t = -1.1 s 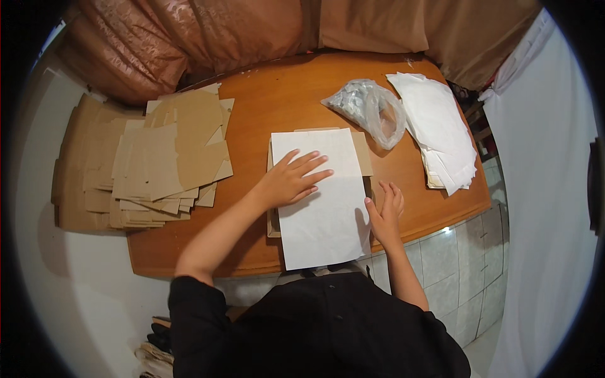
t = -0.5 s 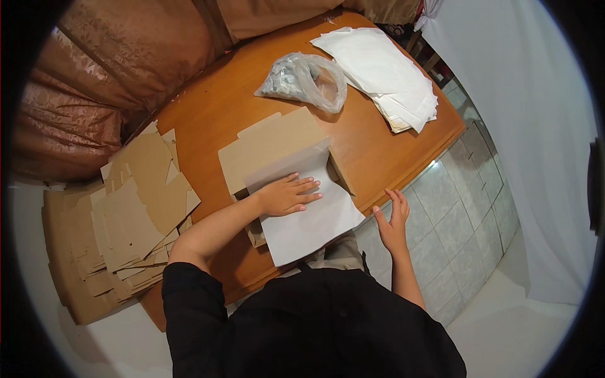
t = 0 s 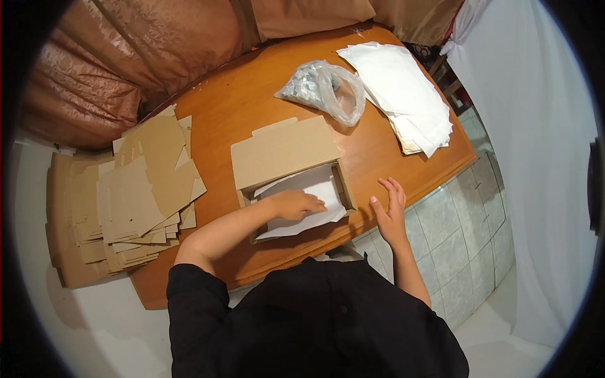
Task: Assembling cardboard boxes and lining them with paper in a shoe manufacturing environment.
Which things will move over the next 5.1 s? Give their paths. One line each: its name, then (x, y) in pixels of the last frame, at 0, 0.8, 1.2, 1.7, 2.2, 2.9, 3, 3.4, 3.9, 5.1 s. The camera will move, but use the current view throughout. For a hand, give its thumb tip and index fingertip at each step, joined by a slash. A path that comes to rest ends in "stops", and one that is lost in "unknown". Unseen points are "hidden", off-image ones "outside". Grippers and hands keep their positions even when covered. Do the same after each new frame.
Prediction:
left hand: (308, 212)/(326, 209) (298, 215)/(298, 214) (283, 242)/(283, 223) (282, 213)/(281, 200) (277, 195)/(282, 188) (297, 229)/(298, 202) (301, 223)/(300, 191) (296, 210)/(299, 205) (295, 222)/(299, 217) (304, 216)/(295, 212)
right hand: (373, 200)/(381, 182) (351, 186)/(351, 167) (297, 216)/(316, 217) (320, 210)/(321, 193) (326, 188)/(315, 174) (333, 211)/(317, 188) (333, 206)/(315, 182) (339, 182)/(314, 168) (331, 199)/(322, 194) (330, 97)/(330, 96)

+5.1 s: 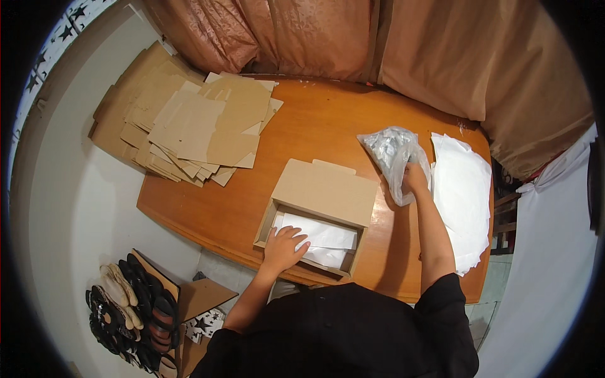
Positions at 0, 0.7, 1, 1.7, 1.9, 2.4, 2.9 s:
white paper sheet: (317, 240) (316, 241) (315, 241) (313, 242) (313, 242) (312, 220) (297, 222)
brown cardboard shoe box: (320, 217) (320, 217) (320, 217) (320, 217) (320, 217) (321, 196) (302, 217)
small silica gel packet: hidden (420, 178) (362, 219) (310, 236) (310, 236) (311, 215) (297, 218)
right hand: (404, 172)/(405, 170) (414, 180)/(418, 172) (361, 220)/(362, 219) (389, 206)/(415, 189) (375, 224)/(394, 216) (378, 208)/(383, 199) (357, 231)/(378, 216)

